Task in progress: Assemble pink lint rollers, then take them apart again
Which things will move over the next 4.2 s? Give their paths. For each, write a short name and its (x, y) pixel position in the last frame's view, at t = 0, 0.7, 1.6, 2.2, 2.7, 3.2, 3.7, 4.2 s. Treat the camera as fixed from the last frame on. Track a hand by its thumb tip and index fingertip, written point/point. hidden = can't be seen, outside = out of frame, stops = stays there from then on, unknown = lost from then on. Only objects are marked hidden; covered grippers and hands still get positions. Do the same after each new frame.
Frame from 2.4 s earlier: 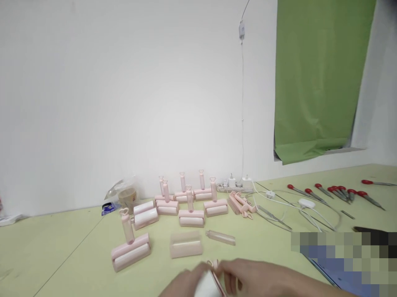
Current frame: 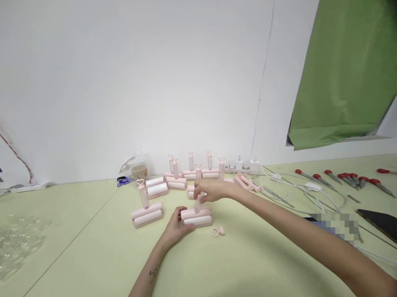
pink roller frame: (196, 213) (196, 214) (202, 213) (201, 212) (200, 212) (199, 211) (204, 218) hidden
pink heart-loop cap: (218, 232) (218, 232) (220, 231) (193, 184) (193, 183) (194, 182) (197, 186) (194, 183)
left hand: (194, 226)/(188, 211) (194, 227)/(188, 212) (206, 188)/(201, 195) (204, 190)/(200, 201) (203, 197)/(200, 198) (196, 188)/(199, 196) (185, 187)/(196, 207) unknown
right hand: (202, 202)/(195, 201) (194, 205)/(196, 204) (223, 229)/(219, 225) (192, 187)/(191, 189) (188, 186)/(184, 196) (187, 186)/(180, 191) (188, 192)/(175, 189) (190, 199)/(180, 199)

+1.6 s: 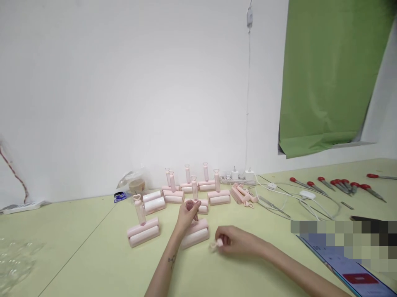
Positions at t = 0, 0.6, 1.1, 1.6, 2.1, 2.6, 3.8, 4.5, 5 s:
white adhesive roll: (195, 237) (196, 236) (196, 236) (195, 235) (198, 243) hidden (197, 218) (201, 203) (201, 203)
pink roller frame: (197, 227) (198, 226) (197, 227) (194, 226) (200, 234) hidden (197, 210) (200, 197) (200, 197)
translucent pink roller cover: (196, 241) (196, 239) (196, 239) (195, 238) (197, 245) hidden (198, 221) (201, 205) (201, 205)
translucent pink handle tube: (195, 213) (193, 215) (193, 214) (191, 213) (193, 220) hidden (194, 202) (198, 185) (198, 185)
pink heart-loop cap: (216, 245) (188, 198) (188, 197) (189, 195) (191, 200) (189, 199) (193, 194) (198, 176) (198, 176)
white adhesive roll: (154, 204) (154, 204) (154, 204) (154, 204) (154, 204) (154, 204) (154, 204) (157, 201) (190, 226)
translucent pink roller cover: (155, 210) (155, 210) (155, 210) (155, 210) (155, 210) (155, 210) (155, 210) (157, 206) (187, 230)
left hand: (202, 200)/(198, 208) (201, 202)/(196, 214) (199, 210)/(197, 211) (191, 201)/(195, 209) (180, 201)/(192, 221) unknown
right hand: (220, 243)/(216, 239) (187, 200)/(187, 202) (183, 199)/(180, 210) (182, 199)/(176, 205) (184, 206)/(171, 203) (186, 212)/(177, 213) (226, 201)/(221, 196) (228, 211)/(221, 198) (213, 217)/(206, 215)

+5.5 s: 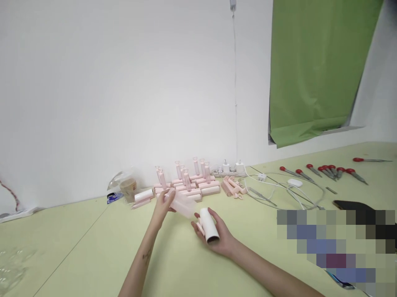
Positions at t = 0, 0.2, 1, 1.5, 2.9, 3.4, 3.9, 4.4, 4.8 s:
white adhesive roll: (209, 225) (214, 218) (203, 248) (206, 248) (197, 231) (191, 243) (187, 241) (188, 238) (190, 241)
translucent pink roller cover: (183, 206) (181, 221) stops
pink roller frame: hidden hidden hidden hidden (225, 184) (226, 177) (227, 172) (191, 233) (194, 233)
round pink roll end plug: (200, 229) (206, 219) (194, 249) (197, 251) hidden hidden (191, 263) (194, 258) hidden
left hand: (177, 193)/(175, 193) (175, 220)/(168, 213) (189, 228)/(194, 217) (193, 236)/(199, 222) (190, 228)/(188, 215) (191, 221)/(194, 222) (185, 222)/(190, 221) (182, 224)/(185, 219) (191, 225)/(186, 221)
right hand: (207, 209)/(198, 215) (211, 205)/(205, 205) (191, 233)/(191, 242) (192, 236)/(195, 248) (198, 259)/(192, 210) unknown

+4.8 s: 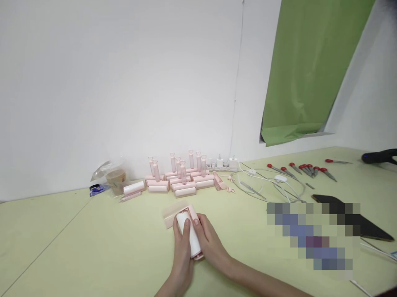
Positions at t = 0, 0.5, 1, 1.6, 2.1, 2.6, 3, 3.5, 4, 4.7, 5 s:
white adhesive roll: (189, 234) (190, 247) (198, 252) (193, 233) (192, 223) (195, 234) (195, 235) (195, 233) (197, 235) (196, 236) (197, 240)
translucent pink roller cover: (174, 214) (174, 214) (174, 214) (174, 214) (196, 234) (196, 238) (196, 239) (196, 237) (197, 239) (197, 240) (199, 243)
pink roller frame: (196, 227) (194, 263) (210, 259) (199, 230) (189, 213) (189, 225) (193, 225) (193, 224) (193, 227) (189, 228) (189, 235)
translucent pink handle tube: hidden hidden hidden hidden hidden hidden (218, 183) (227, 171) (192, 214) (194, 214) (193, 217)
left hand: (190, 218)/(182, 214) (197, 269)/(200, 229) (202, 279)/(206, 251) (193, 226)/(187, 203) (185, 241)/(183, 220) (186, 243)/(185, 223) (185, 243)/(185, 224) (185, 244)/(184, 224) (186, 245)/(184, 224) (190, 244)/(183, 232) (202, 253)/(185, 244)
right hand: (197, 221)/(192, 222) (208, 246)/(205, 238) (220, 252)/(214, 254) (203, 225)/(197, 220) (197, 214)/(190, 210) (197, 221)/(192, 218) (212, 179)/(213, 175) (223, 164)/(223, 170) (187, 199)/(189, 202) (189, 201)/(191, 204) (185, 205)/(188, 207)

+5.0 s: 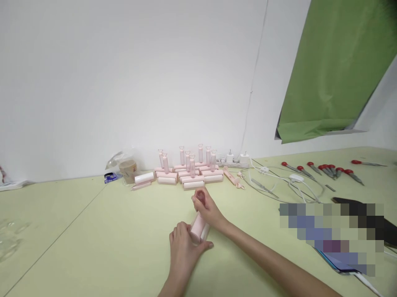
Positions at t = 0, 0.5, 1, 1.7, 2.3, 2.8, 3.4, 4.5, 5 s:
white adhesive roll: (204, 231) (198, 221) (197, 236) (198, 238) (196, 238) (197, 236) (200, 236) (176, 223) (171, 189)
translucent pink roller cover: (206, 234) (202, 237) (198, 240) (198, 243) (197, 243) (197, 240) (201, 240) (177, 227) (171, 193)
pink roller frame: (198, 226) (204, 226) (195, 226) (202, 227) (199, 228) (200, 225) (201, 226) (174, 216) (170, 183)
translucent pink handle tube: (202, 210) (203, 209) (194, 212) (197, 216) (194, 216) (193, 213) (195, 217) (171, 203) (167, 173)
pink heart-loop cap: hidden (241, 186) (240, 183) (213, 190) (192, 198) (189, 195) (191, 197) (168, 189) (166, 161)
translucent pink handle tube: (142, 186) (142, 186) (142, 186) (142, 186) (142, 186) (142, 186) (142, 186) (142, 186) (152, 195)
left hand: (209, 244)/(193, 234) (210, 240)/(204, 237) (180, 254)/(181, 221) (204, 206)/(204, 208) (201, 211)/(201, 213) (202, 211)/(200, 211) (186, 201)/(198, 212) (163, 229)/(167, 214) (153, 183)/(148, 173)
right hand: (194, 198)/(197, 200) (198, 196)/(199, 198) (229, 177)/(230, 176) (208, 197)/(208, 191) (191, 201)/(191, 204) (188, 199)/(190, 206) (186, 201)/(179, 208) (214, 217)/(211, 205) (211, 222)/(207, 208)

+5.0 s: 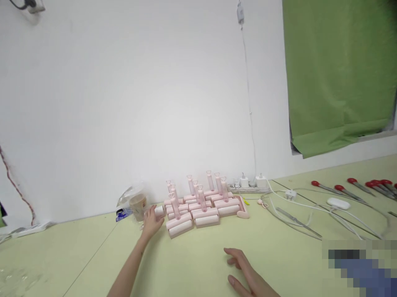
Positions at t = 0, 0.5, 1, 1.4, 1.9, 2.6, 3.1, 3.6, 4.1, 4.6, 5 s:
white adhesive roll: (159, 211) (153, 222) (190, 265) (230, 264) (236, 244) (249, 250) (251, 253) (248, 263) outside stops
translucent pink roller cover: (159, 215) (155, 226) (193, 274) (232, 275) (223, 232) (230, 226) (204, 251) stops
translucent pink handle tube: (157, 241) (172, 261) (194, 290) (233, 296) outside outside outside hidden hidden hidden hidden
round pink roll end plug: hidden hidden hidden hidden hidden hidden (238, 245) (218, 253) (222, 258) (227, 261) (228, 264)
left hand: (162, 218)/(158, 206) (155, 232)/(150, 219) (197, 288)/(186, 253) (239, 295)/(216, 242) (230, 229)/(222, 224) (232, 219)/(218, 202) (210, 266)/(194, 243) (224, 255)/(220, 250) (222, 261)/(224, 256) (225, 264)/(228, 261) (233, 273)/(233, 261)
right hand: (233, 277)/(225, 254) (233, 272)/(227, 253) outside/(218, 273) (242, 270)/(234, 245) (240, 239)/(230, 242) (250, 231)/(239, 234) (252, 232)/(242, 235) (246, 238)/(234, 242) (230, 270)/outside (230, 272)/(229, 296) (230, 271)/(229, 291)

